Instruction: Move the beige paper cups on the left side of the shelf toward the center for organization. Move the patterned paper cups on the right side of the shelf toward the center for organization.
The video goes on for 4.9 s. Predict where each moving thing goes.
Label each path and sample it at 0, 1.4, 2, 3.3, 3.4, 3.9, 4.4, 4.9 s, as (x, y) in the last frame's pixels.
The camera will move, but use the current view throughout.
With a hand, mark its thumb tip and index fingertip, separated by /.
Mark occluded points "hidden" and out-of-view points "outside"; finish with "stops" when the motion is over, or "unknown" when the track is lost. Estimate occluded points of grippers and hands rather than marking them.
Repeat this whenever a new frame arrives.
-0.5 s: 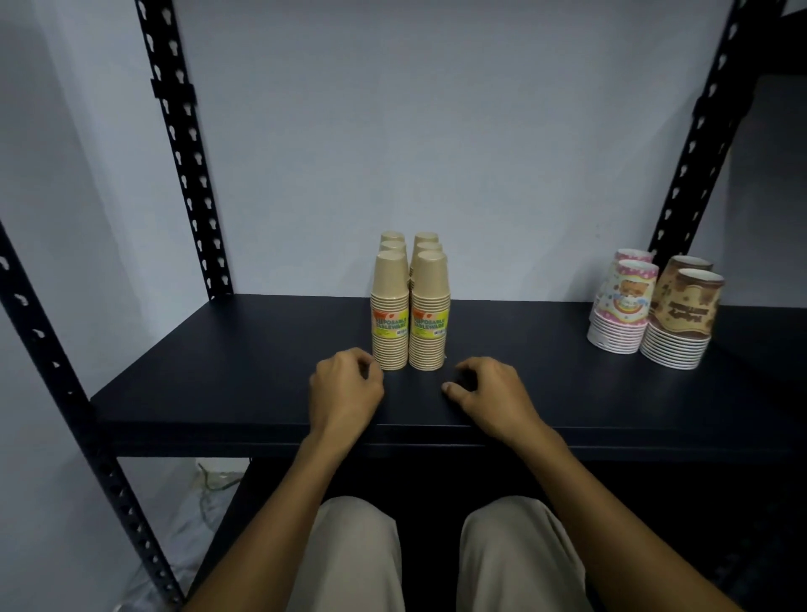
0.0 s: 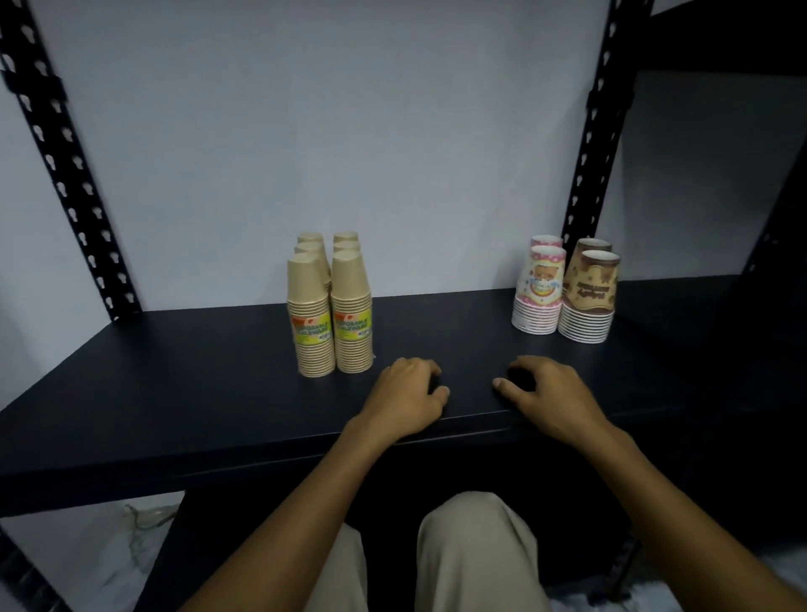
pink bear-patterned cup stack: (540, 291) (540, 286) (488, 285) (405, 285) stops
brown birthday cup stack: (591, 297) (588, 291) (531, 286) (449, 281) (448, 282) (448, 283) (447, 283) (455, 278)
left hand: (448, 384)/(438, 366) (540, 320)/(521, 286) (490, 319)/(474, 292) (413, 321)/(384, 296) (413, 321)/(383, 296) (413, 322)/(384, 298) (414, 322)/(371, 297) (464, 344)/(458, 327)
right hand: (494, 379)/(509, 370) (572, 325)/(599, 297) (520, 321)/(538, 290) (451, 320)/(456, 286) (451, 321)/(459, 286) (453, 321)/(459, 285) (450, 322)/(461, 286) (493, 338)/(500, 338)

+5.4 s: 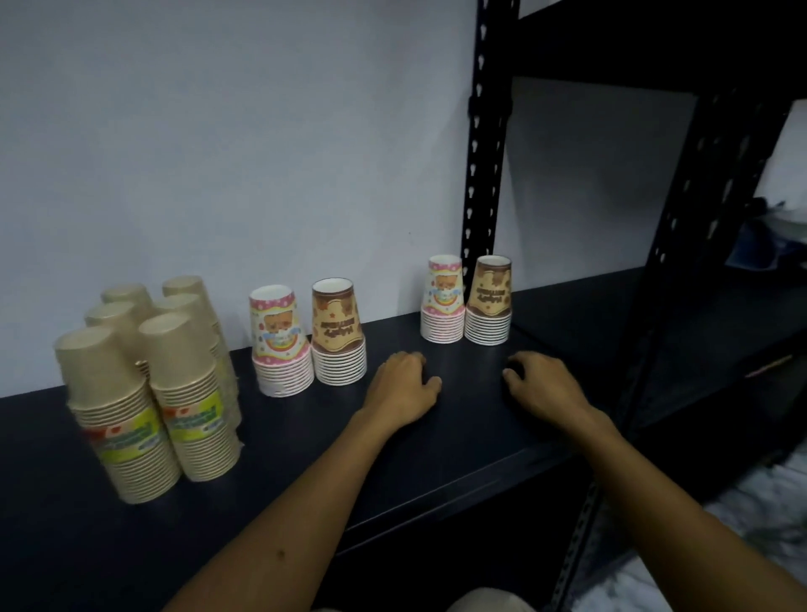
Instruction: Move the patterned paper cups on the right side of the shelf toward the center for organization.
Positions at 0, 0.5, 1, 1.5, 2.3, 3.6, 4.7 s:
pink bear-patterned cup stack: (444, 299) (443, 295) (442, 297) (438, 310) (327, 367) (280, 373) (277, 378)
brown birthday cup stack: (489, 299) (489, 299) (487, 289) (489, 303) (374, 368) (329, 374) (315, 391)
left hand: (439, 377)/(423, 370) (445, 322)/(424, 305) (452, 327)/(429, 300) (449, 343)/(425, 315) (347, 405)/(303, 385) (304, 410)/(241, 381) (291, 460)/(260, 433)
right hand: (505, 369)/(507, 368) (485, 330)/(531, 308) (477, 323)/(499, 296) (479, 335)/(498, 305) (383, 391)/(398, 344) (350, 410)/(363, 351) (350, 423)/(363, 357)

